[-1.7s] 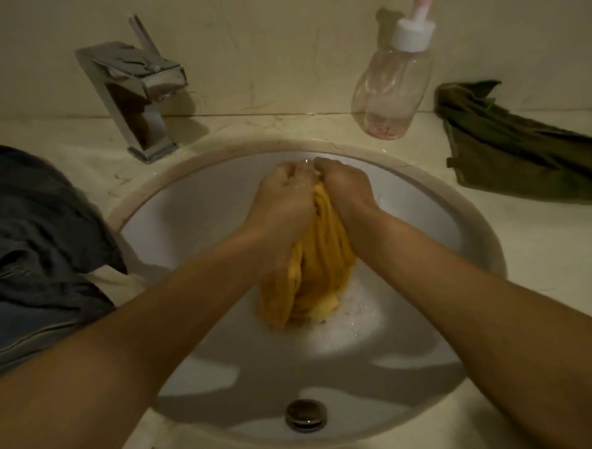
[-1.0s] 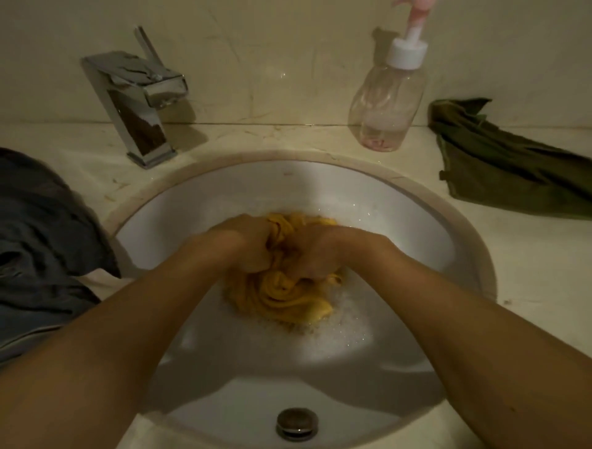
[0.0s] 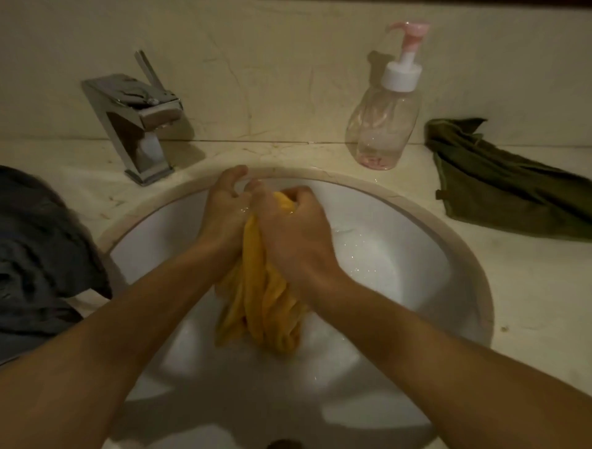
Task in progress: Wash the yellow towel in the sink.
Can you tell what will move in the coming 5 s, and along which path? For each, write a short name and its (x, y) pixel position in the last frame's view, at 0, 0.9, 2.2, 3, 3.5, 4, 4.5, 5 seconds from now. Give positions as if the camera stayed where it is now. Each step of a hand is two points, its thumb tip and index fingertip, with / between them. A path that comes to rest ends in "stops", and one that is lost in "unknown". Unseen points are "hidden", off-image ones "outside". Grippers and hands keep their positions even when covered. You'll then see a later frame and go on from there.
yellow towel: (262, 282) (300, 282) (288, 290) (289, 250) (305, 274) (291, 283) (264, 281) (284, 289)
left hand: (257, 177)/(250, 162) (292, 180)/(275, 156) (263, 206)/(253, 201) (262, 203)/(274, 201) (277, 180)/(293, 180) (281, 176)/(280, 178) (255, 169)/(250, 161) (267, 176)/(281, 182)
right hand: (259, 176)/(269, 188) (288, 166)/(305, 184) (312, 223)/(324, 199) (290, 212)/(295, 222) (291, 165)/(301, 166) (291, 181)/(286, 187) (271, 190)/(275, 180) (281, 181)/(287, 183)

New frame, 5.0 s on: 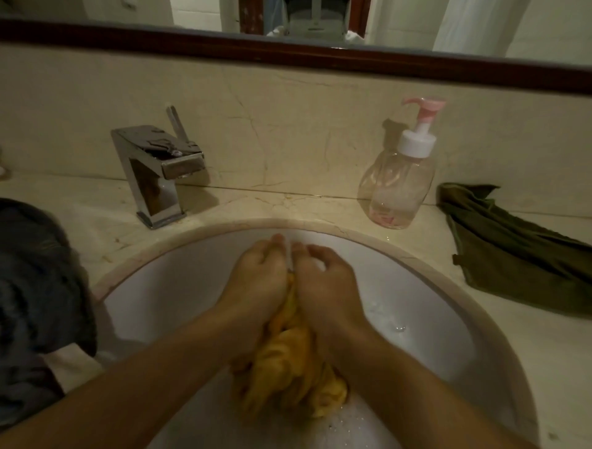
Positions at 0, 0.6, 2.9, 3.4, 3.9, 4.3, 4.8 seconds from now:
yellow towel: (289, 356) (299, 344) hidden (299, 361) (293, 365) (289, 368) (296, 321)
left hand: (280, 229)/(293, 236) (292, 247)/(283, 252) unknown
right hand: (294, 235)/(299, 236) (306, 244)/(315, 265) unknown

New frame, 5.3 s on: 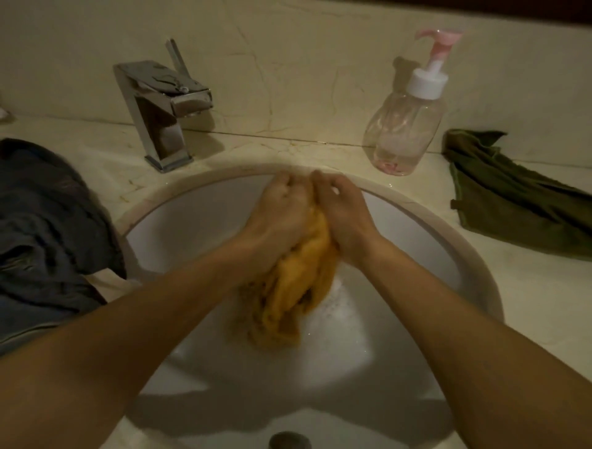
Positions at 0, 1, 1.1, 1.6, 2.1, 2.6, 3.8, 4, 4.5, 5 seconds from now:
yellow towel: (296, 276) (304, 285) (291, 277) (277, 283) (291, 285) (307, 290) (290, 269) (292, 267) (301, 265) (277, 279)
left hand: (301, 171)/(310, 178) (313, 183)/(323, 177) (290, 179)/(305, 183) (277, 167)/(274, 155) (300, 170)/(299, 163) (319, 181)/(328, 185) (310, 309)/(304, 261) (318, 304)/(304, 248) (312, 179)/(309, 198) (295, 180)/(304, 179)
right hand: (307, 165)/(301, 179) (312, 183)/(301, 188) (294, 177)/(283, 175) (283, 171)/(288, 165) (298, 167)/(310, 167) (313, 183)/(315, 184) (331, 313)/(303, 249) (307, 245)/(298, 238) (307, 202)/(299, 213) (289, 190)/(276, 191)

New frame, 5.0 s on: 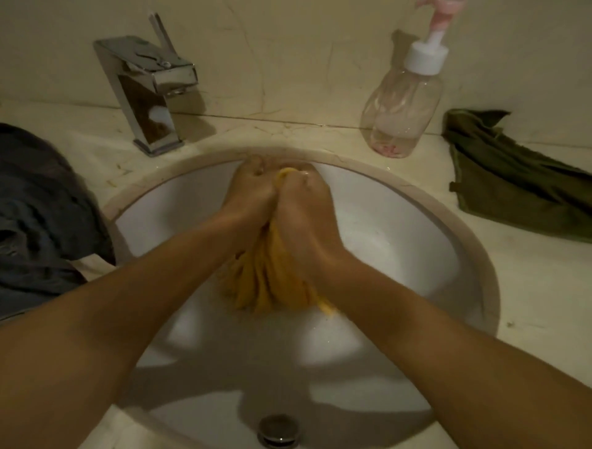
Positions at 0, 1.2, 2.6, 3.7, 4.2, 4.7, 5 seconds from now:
yellow towel: (270, 264) (289, 254) (277, 255) hidden hidden (274, 261) (262, 268)
right hand: (280, 171)/(268, 174) (323, 157)/(320, 173) (289, 161)/(289, 169) unknown

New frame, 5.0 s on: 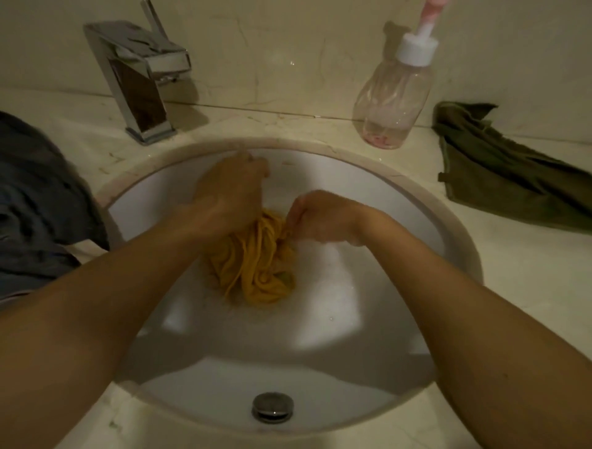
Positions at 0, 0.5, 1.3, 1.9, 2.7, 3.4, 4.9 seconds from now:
yellow towel: (256, 256) (266, 247) (280, 223) (293, 224) (267, 228) (280, 237) (301, 248)
left hand: (261, 195)/(265, 176) (273, 260)/(274, 208) (276, 212)/(263, 199) (286, 256)/(293, 222) (275, 141)/(291, 151) (280, 138)/(298, 136) (306, 159)/(314, 153)
right hand: (296, 235)/(294, 232) (297, 228)/(296, 226) (270, 287)/(255, 264) (291, 173)/(290, 195) (281, 143)/(276, 157) (285, 152)/(273, 158) (327, 147)/(303, 159)

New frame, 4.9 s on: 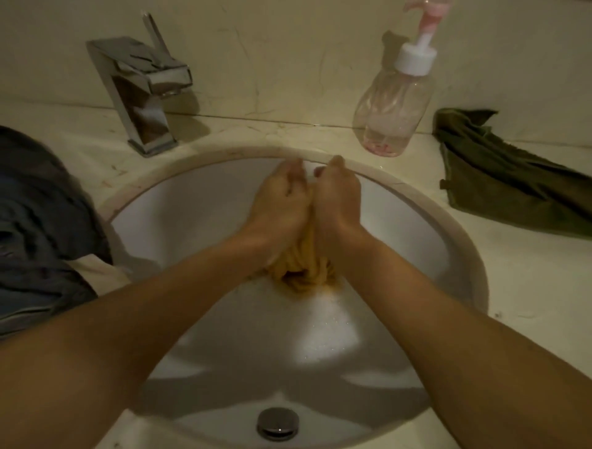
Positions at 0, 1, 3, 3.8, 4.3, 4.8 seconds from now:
yellow towel: (303, 257) (312, 270) (281, 251) (288, 247) (311, 259) (307, 234)
left hand: (307, 170)/(315, 163) (311, 175)/(325, 176) unknown
right hand: (328, 156)/(305, 168) (342, 154)/(320, 170) (283, 153)/(271, 160) (288, 161)/(284, 162) (305, 176)/(296, 176) (314, 181)/(316, 187)

